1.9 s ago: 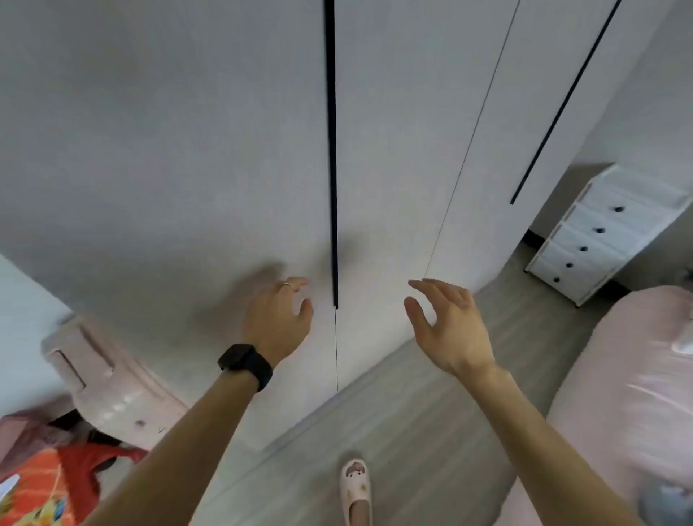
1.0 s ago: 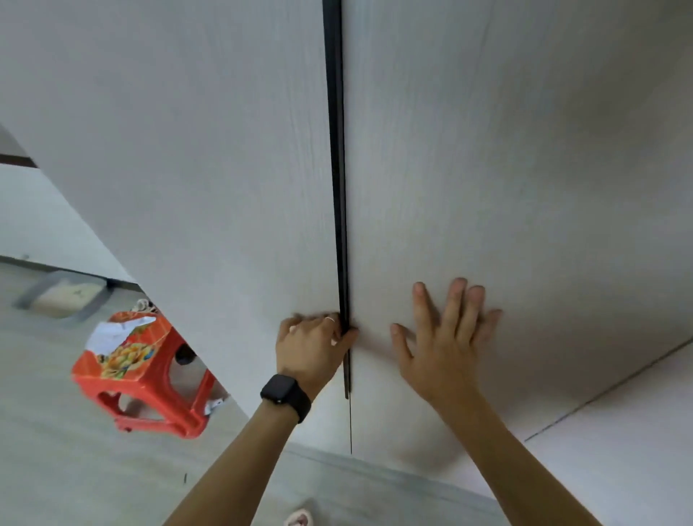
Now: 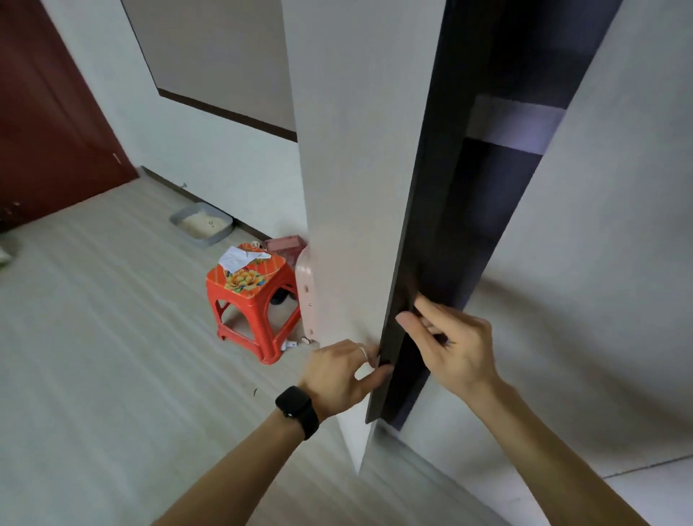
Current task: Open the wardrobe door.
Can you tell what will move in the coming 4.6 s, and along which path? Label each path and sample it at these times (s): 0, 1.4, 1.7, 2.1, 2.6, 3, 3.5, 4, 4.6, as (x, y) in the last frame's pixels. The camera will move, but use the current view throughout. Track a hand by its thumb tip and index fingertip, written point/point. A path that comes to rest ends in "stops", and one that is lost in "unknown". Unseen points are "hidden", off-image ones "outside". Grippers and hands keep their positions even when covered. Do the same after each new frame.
wardrobe door with black handle: (352, 184) (154, 189) (154, 189) (154, 189) (154, 189) hidden hidden hidden hidden
plain wardrobe door: (596, 293) (596, 293) (596, 293) outside outside outside hidden hidden outside
left hand: (388, 366)/(373, 364) (304, 341)/(298, 298) (494, 214)/(487, 159) (558, 144)/(581, 95) (559, 179)/(580, 122) (624, 318)/outside unknown
right hand: (408, 311)/(414, 289) (357, 333)/(344, 295) (585, 208)/(607, 148) outside (661, 50)/outside unknown

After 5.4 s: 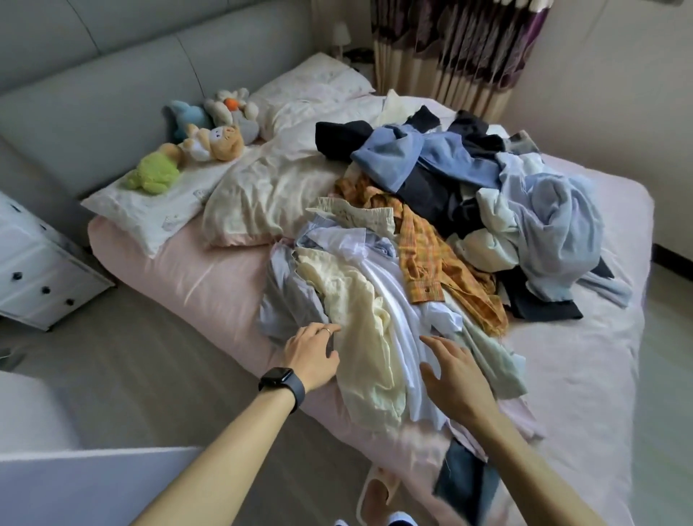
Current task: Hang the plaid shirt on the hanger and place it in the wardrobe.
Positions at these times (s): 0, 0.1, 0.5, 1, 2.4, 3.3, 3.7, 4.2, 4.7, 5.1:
orange plaid shirt: (433, 260) (433, 260) (433, 260) (434, 241) (460, 237) (596, 286) outside outside outside outside
left hand: (334, 349)/(340, 324) (334, 328)/(338, 308) (373, 298)/(370, 280) (348, 310)/(363, 294) (395, 302)/(378, 262) (596, 281)/(590, 281) (521, 237)/(533, 195) (673, 242)/(640, 222) (601, 154)/(625, 157) outside
right hand: (421, 362)/(422, 334) (421, 336)/(422, 312) (420, 293)/(437, 276) (430, 287)/(431, 289) (491, 309)/(472, 302) (576, 308)/(589, 265) outside outside outside outside

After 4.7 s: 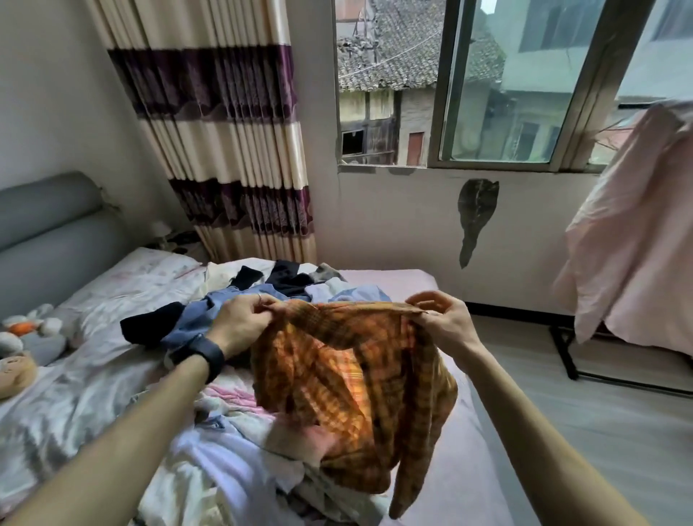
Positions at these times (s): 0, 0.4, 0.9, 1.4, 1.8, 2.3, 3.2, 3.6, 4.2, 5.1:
orange plaid shirt: (357, 385) (282, 394) outside hidden hidden hidden hidden hidden hidden hidden
left hand: (274, 315)/(285, 314) (259, 273)/(264, 274) outside unknown
right hand: (406, 312)/(407, 306) (267, 307)/(262, 287) outside unknown

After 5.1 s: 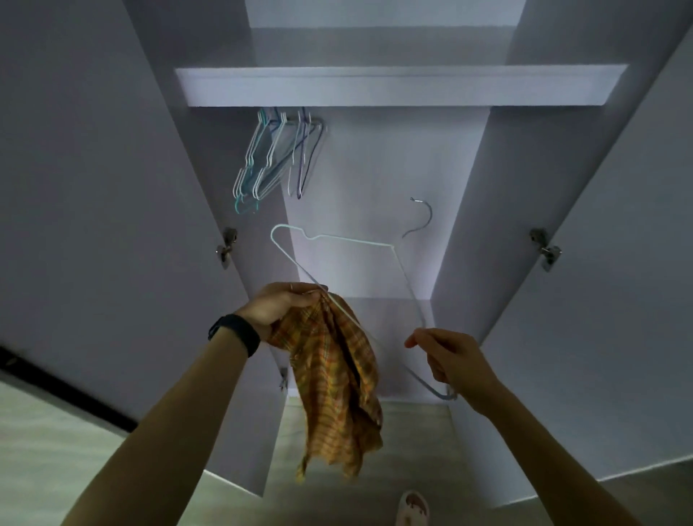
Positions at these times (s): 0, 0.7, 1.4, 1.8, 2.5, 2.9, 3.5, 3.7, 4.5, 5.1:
orange plaid shirt: (334, 380) (342, 413) (333, 392) (359, 376) (314, 353) (331, 331) (341, 368) (349, 361) (304, 321) (345, 314)
white wire hanger: (368, 293) (392, 321) (327, 297) (398, 317) (420, 317) (385, 309) (388, 287) (398, 259) (288, 222) (332, 210)
left hand: (321, 298)/(327, 294) (345, 328)/(346, 321) (307, 315)/(303, 314) (305, 270)/(301, 272) (324, 247)/(317, 246) (367, 244)/(362, 241) (369, 275)/(369, 264) (369, 246)/(371, 242) (237, 209)/(246, 193) (273, 205)/(284, 180)
right hand: (419, 330)/(407, 346) (430, 283)/(416, 305) (350, 313)/(346, 311) (363, 295)/(368, 293) (437, 299)/(425, 300) (370, 282)/(361, 290) (387, 250)/(381, 260) (414, 238)/(428, 243) (407, 223)/(411, 222) (408, 156)/(409, 161)

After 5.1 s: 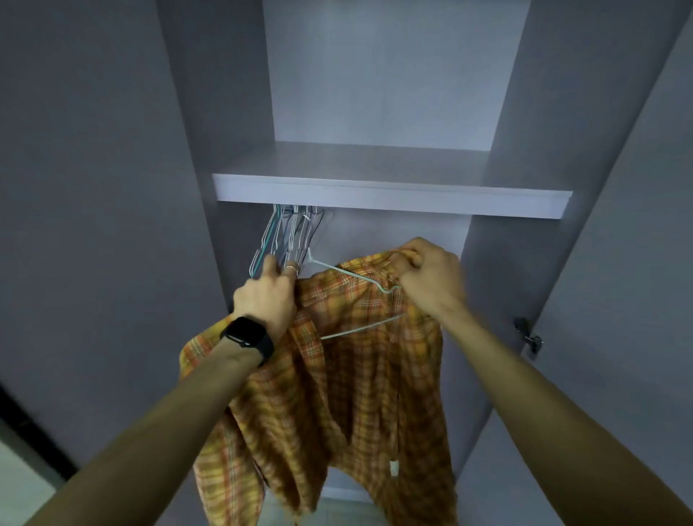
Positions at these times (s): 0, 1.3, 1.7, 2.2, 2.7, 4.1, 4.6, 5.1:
orange plaid shirt: (336, 390) (316, 400) (330, 411) (342, 409) (338, 405) (346, 399) (390, 394) (459, 395)
white wire hanger: (330, 293) (320, 292) (323, 304) (334, 305) (334, 315) (340, 315) (402, 321) (440, 310)
left hand: (280, 286)/(291, 265) (305, 292)/(299, 279) (299, 299)/(306, 277) (320, 291)/(321, 289) (337, 287)/(340, 284) (337, 290)/(341, 279) (401, 297)/(408, 286) (414, 266)/(418, 242)
right hand: (395, 252)/(397, 256) (354, 292)/(358, 295) (362, 302)/(359, 300) (374, 303)/(373, 305) (363, 319)/(360, 311) (400, 358)/(402, 350) (436, 350)/(435, 354) (475, 340)/(475, 345)

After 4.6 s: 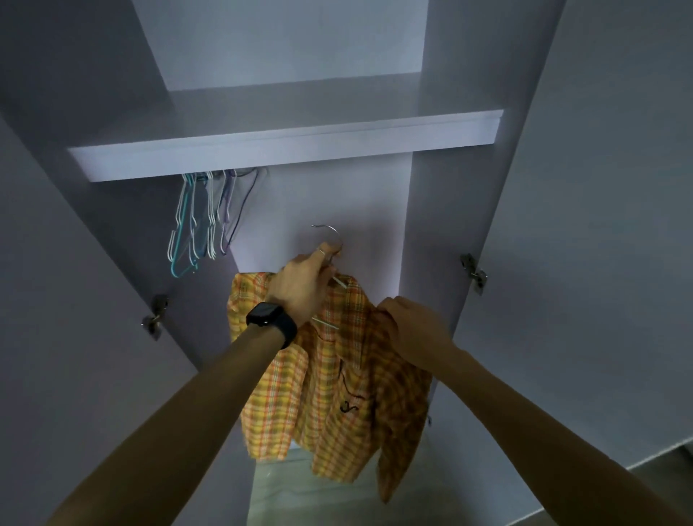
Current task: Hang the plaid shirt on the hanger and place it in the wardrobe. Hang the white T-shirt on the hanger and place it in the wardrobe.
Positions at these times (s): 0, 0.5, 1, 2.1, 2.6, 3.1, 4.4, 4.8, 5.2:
orange plaid shirt: (330, 374) (406, 354) (397, 291) (405, 243) (392, 235) (392, 235) hidden hidden hidden
white wire hanger: (334, 293) (379, 269) (398, 213) (418, 164) (405, 155) (405, 155) hidden hidden hidden
left hand: (331, 265)/(337, 252) (343, 227)/(343, 198) (338, 176)/(338, 140) (341, 176)/(337, 143) (357, 192)/(349, 154) (440, 371)/(452, 354) outside outside outside
right hand: (379, 313)/(380, 316) (420, 292)/(421, 297) (424, 243)/(426, 249) (436, 192)/(442, 194) (423, 214)/(419, 211) (480, 424)/(484, 407) unknown

